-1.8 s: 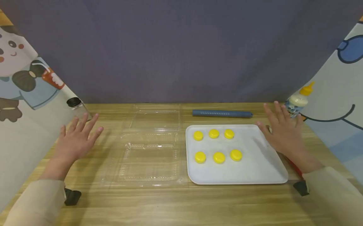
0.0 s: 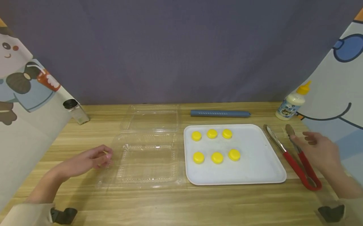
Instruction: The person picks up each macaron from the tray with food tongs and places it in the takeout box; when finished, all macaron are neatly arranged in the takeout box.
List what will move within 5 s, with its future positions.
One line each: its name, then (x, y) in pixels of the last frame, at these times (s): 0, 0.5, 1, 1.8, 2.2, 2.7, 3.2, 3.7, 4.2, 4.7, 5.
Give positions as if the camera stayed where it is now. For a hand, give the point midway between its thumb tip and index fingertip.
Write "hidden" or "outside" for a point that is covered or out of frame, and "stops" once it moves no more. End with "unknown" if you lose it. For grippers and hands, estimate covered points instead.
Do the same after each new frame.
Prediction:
red-handled metal tongs: (295, 157) (295, 157) (296, 157) (296, 156) (297, 147) (296, 139) (293, 137) (288, 135) (277, 140) (273, 149) (272, 152)
right hand: (304, 136) (300, 146) (294, 155) (295, 152) (298, 144) (296, 138) (294, 135) (288, 134) (275, 141) (268, 151) (268, 155)

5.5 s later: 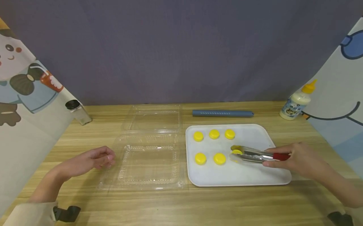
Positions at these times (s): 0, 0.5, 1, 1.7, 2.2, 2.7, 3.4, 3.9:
red-handled metal tongs: (272, 156) (272, 156) (272, 154) (262, 138) (232, 128) (197, 131) (164, 140) (156, 143)
yellow macaron: (237, 155) (237, 155) (237, 151) (226, 137) (196, 131) (165, 134) (138, 145) (132, 150)
right hand: (269, 159) (268, 160) (269, 159) (258, 143) (224, 132) (190, 135) (158, 146) (150, 149)

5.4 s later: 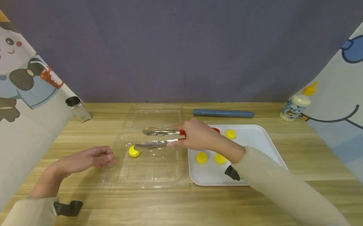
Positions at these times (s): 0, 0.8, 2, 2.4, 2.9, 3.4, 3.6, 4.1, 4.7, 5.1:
red-handled metal tongs: (178, 136) (204, 134) (255, 149) (259, 156) (257, 159) (255, 160) (256, 156) (250, 145) (223, 133) (201, 132)
yellow macaron: (221, 159) (221, 159) (221, 159) (221, 159) (221, 159) (221, 156) (221, 153) (215, 141) (187, 133) (168, 133)
right hand: (170, 138) (199, 136) (250, 152) (254, 158) (252, 161) (250, 162) (250, 159) (244, 147) (215, 137) (194, 135)

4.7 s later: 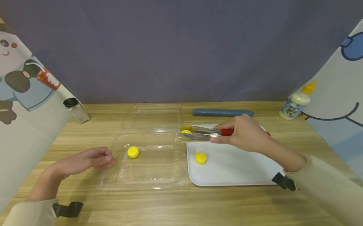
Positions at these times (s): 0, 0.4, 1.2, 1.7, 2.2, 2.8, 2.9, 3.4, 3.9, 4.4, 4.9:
red-handled metal tongs: (222, 133) (200, 132) (175, 139) (172, 140) (173, 141) (182, 135) (185, 134) (205, 130) (226, 136) (238, 147) (239, 156)
yellow macaron: (186, 134) (166, 134) (147, 145) (147, 148) stops
right hand: (214, 137) (192, 135) (168, 144) (165, 146) (165, 145) (175, 138) (178, 137) (198, 134) (219, 140) (233, 150) (233, 159)

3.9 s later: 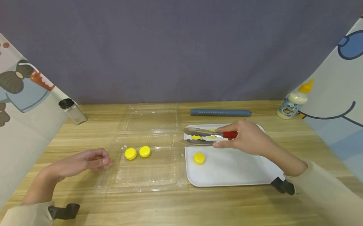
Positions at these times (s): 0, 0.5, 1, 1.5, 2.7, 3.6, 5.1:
red-handled metal tongs: (223, 136) (236, 147) (237, 157) (234, 157) (232, 142) (194, 138) (189, 140)
yellow macaron: (199, 158) (199, 158) (199, 158) (199, 157) (194, 142) (161, 144) (158, 152)
right hand: (217, 140) (231, 151) (231, 159) (227, 160) (225, 145) (186, 143) (181, 145)

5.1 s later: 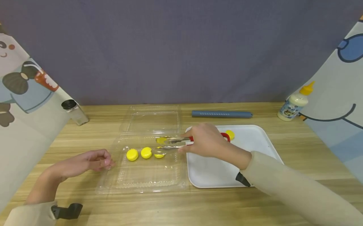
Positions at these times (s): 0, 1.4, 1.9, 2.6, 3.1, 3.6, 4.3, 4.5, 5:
red-handled metal tongs: (191, 141) (240, 130) (258, 134) (260, 141) (258, 143) (260, 140) (239, 132) (226, 130) (196, 135)
yellow macaron: (230, 135) (230, 135) (230, 135) (230, 135) (228, 134) (229, 130) (204, 126) (191, 127) (160, 137)
right hand: (182, 146) (235, 130) (252, 133) (256, 140) (253, 143) (256, 139) (233, 133) (220, 133) (187, 139)

